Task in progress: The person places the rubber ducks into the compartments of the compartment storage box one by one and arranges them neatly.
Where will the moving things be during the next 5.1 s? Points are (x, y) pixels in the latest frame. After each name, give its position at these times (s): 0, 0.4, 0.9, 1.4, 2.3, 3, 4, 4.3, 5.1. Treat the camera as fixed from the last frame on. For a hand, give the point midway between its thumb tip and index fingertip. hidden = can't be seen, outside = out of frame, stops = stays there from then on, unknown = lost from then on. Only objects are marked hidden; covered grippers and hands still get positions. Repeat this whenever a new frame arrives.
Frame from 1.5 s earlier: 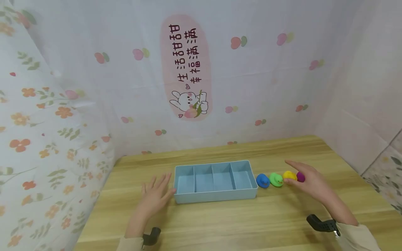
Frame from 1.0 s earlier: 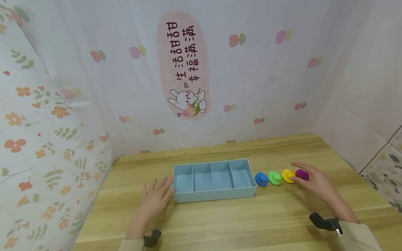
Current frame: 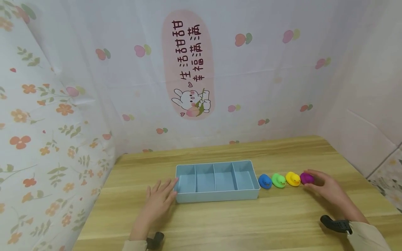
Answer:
purple rubber duck: (307, 178) (307, 180) (307, 179) (308, 177) (299, 171) (287, 168) (267, 169) (261, 170) (252, 170)
right hand: (308, 177) (308, 179) (310, 179) (312, 177) (302, 171) (289, 169) (269, 170) (264, 170) (255, 170)

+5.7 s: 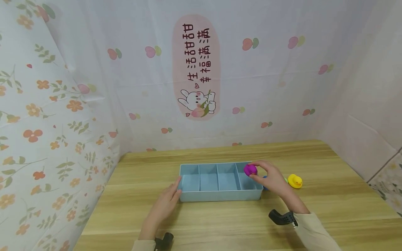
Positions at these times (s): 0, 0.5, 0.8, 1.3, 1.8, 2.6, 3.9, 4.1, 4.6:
purple rubber duck: (251, 170) (242, 169) (238, 170) (231, 171) (226, 170) (213, 172) (192, 177) (190, 177) (189, 177)
right hand: (253, 172) (244, 171) (239, 171) (232, 173) (226, 172) (213, 174) (192, 179) (190, 178) (189, 180)

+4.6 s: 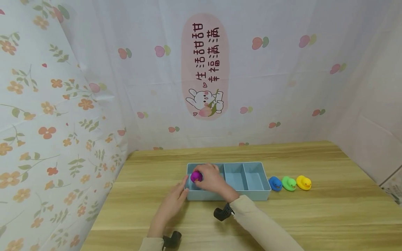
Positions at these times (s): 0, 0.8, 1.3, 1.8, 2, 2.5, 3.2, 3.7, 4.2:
right hand: (196, 179) (195, 182) (196, 181) (197, 181) (196, 182) (195, 182) (198, 177) (204, 174) (212, 172)

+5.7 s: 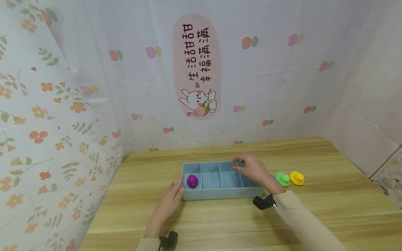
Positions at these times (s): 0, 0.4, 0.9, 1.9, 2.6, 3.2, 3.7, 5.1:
yellow rubber duck: (297, 178) (297, 178) (297, 178) (297, 178) (297, 178) (297, 178) (296, 177) (293, 171)
right hand: (235, 167) (245, 166) (259, 167) (288, 170) (299, 177) (300, 180) (298, 178) (296, 172)

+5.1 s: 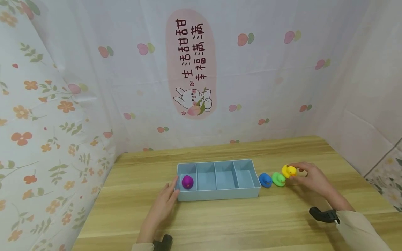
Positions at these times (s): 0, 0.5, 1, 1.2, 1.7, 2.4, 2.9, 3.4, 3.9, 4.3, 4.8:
yellow rubber duck: (289, 172) (285, 172) (281, 171) (278, 172) (272, 171) (261, 170) (254, 170) (245, 169) (237, 168) (230, 167) (220, 169)
right hand: (292, 172) (288, 173) (284, 173) (281, 173) (275, 172) (264, 172) (256, 171) (248, 170) (239, 169) (232, 169) (222, 170)

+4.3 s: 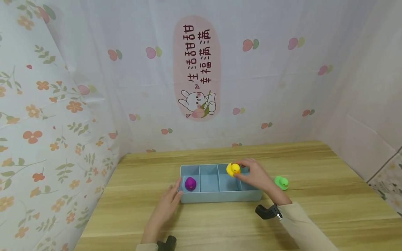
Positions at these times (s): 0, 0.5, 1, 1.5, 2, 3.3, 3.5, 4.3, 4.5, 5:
yellow rubber duck: (233, 169) (224, 171) (212, 174) (208, 178) (208, 182) stops
right hand: (235, 171) (225, 172) (214, 176) (210, 180) (211, 183) (212, 183) (212, 183) (219, 178) (223, 176) (230, 176)

